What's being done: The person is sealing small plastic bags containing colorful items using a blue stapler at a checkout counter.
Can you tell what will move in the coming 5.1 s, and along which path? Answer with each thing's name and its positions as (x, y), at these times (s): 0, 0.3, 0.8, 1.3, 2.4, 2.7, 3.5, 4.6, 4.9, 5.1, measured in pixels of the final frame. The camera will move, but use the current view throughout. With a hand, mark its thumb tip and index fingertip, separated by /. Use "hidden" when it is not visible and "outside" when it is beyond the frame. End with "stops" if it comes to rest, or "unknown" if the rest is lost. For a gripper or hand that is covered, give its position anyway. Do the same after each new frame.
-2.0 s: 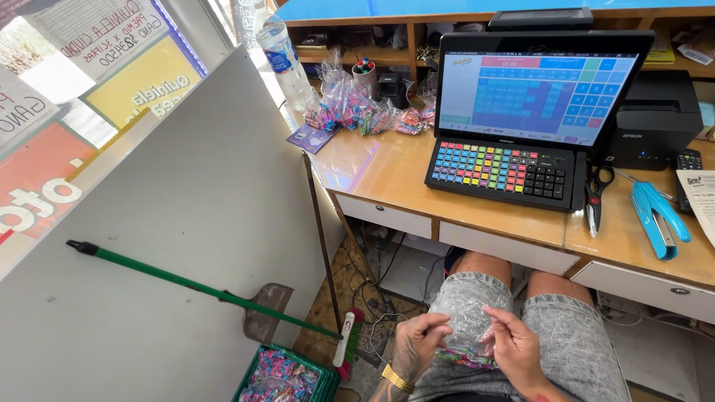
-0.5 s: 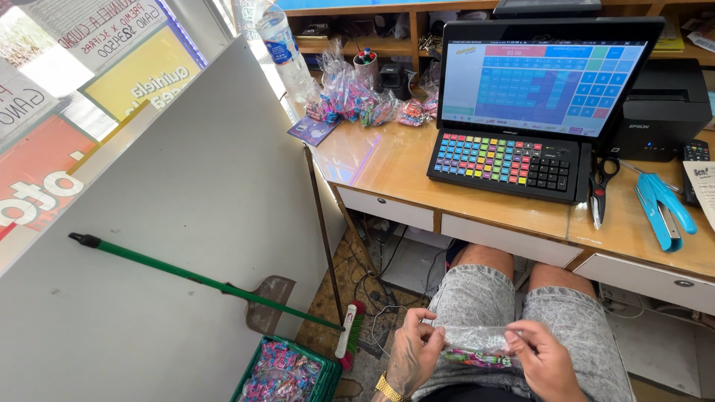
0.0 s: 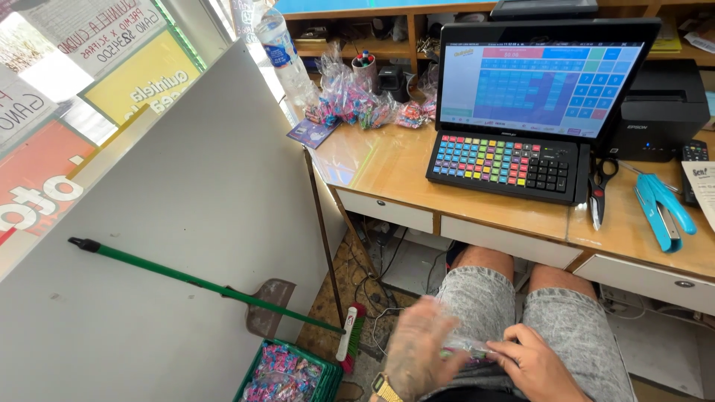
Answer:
clear plastic bag of colorful candies: (469, 351) (474, 349) (499, 351) (496, 351) (482, 351) (467, 352) (481, 355) (481, 348) stops
blue stapler: (661, 210) (661, 210) (661, 210) (661, 210) (661, 210) (661, 210) (655, 197) (505, 337) (513, 336) (521, 339)
left hand: (465, 348)/(452, 318) (461, 355)/(452, 356) (516, 362)/(488, 340) (500, 357)/(472, 345) (481, 358)/(458, 344) (446, 341)/(424, 342) (474, 350)/(465, 359) (485, 341)/(463, 343) stops
right hand: (496, 356)/(487, 342) (502, 358)/(489, 349) (503, 358)/(496, 348) (499, 355)/(491, 333) (501, 355)/(493, 346) (501, 355)/(492, 348) (633, 215)/(662, 200) (499, 350)/(492, 325) (512, 354)/(505, 324) (544, 349)/(527, 325)

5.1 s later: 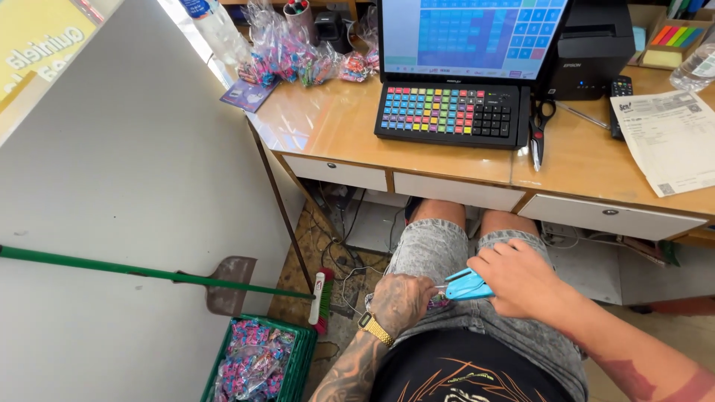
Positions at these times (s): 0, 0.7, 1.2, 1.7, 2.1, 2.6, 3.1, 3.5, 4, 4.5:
clear plastic bag of colorful candies: (439, 298) (443, 297) (441, 300) (436, 298) (438, 300) (442, 298) (438, 298) (425, 297) (412, 294) (411, 294)
blue stapler: (470, 285) (455, 279) (462, 280) (460, 288) (465, 292) (477, 288) (458, 284) (453, 285) (434, 288) (434, 294)
left hand: (438, 288)/(424, 294) (435, 290)/(431, 290) (431, 288)/(432, 289) (432, 288)/(431, 290) (435, 290)/(434, 290) (435, 290)/(432, 290) (430, 294)/(430, 284) (409, 291)/(411, 285) stops
right hand: (492, 290)/(476, 270) (447, 294)/(446, 264) (478, 288)/(463, 265) (489, 291)/(470, 266) (494, 290)/(481, 274) (501, 296)/(481, 267) (457, 293)/(450, 266) (463, 295)/(452, 272) (457, 297)/(448, 273) (461, 291)/(452, 278)

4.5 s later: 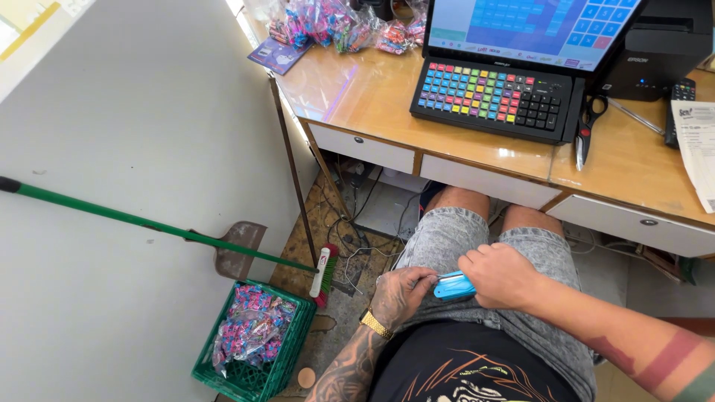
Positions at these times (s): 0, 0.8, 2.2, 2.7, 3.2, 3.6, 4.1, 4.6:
clear plastic bag of colorful candies: (433, 283) (455, 287) hidden hidden hidden hidden hidden hidden
blue stapler: (456, 286) (491, 288) (488, 273) (613, 199) (642, 152) stops
clear plastic bag of pink and blue candies: (417, 28) (417, 28) (417, 28) (417, 28) outside outside (489, 251) (444, 269)
right hand: (483, 286)/(475, 272) (490, 295)/(483, 272) (479, 286)/(484, 264) (603, 213)/(625, 198) (635, 171)/(663, 148) (610, 141)/(631, 115) (518, 217)/(503, 203) (450, 253)/(452, 235)

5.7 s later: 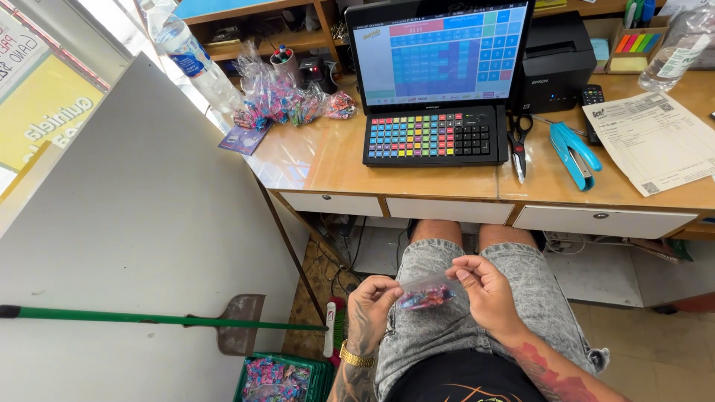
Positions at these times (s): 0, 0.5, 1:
left hand: (402, 288)/(400, 286) (394, 286)/(390, 283) (417, 295)/(412, 288)

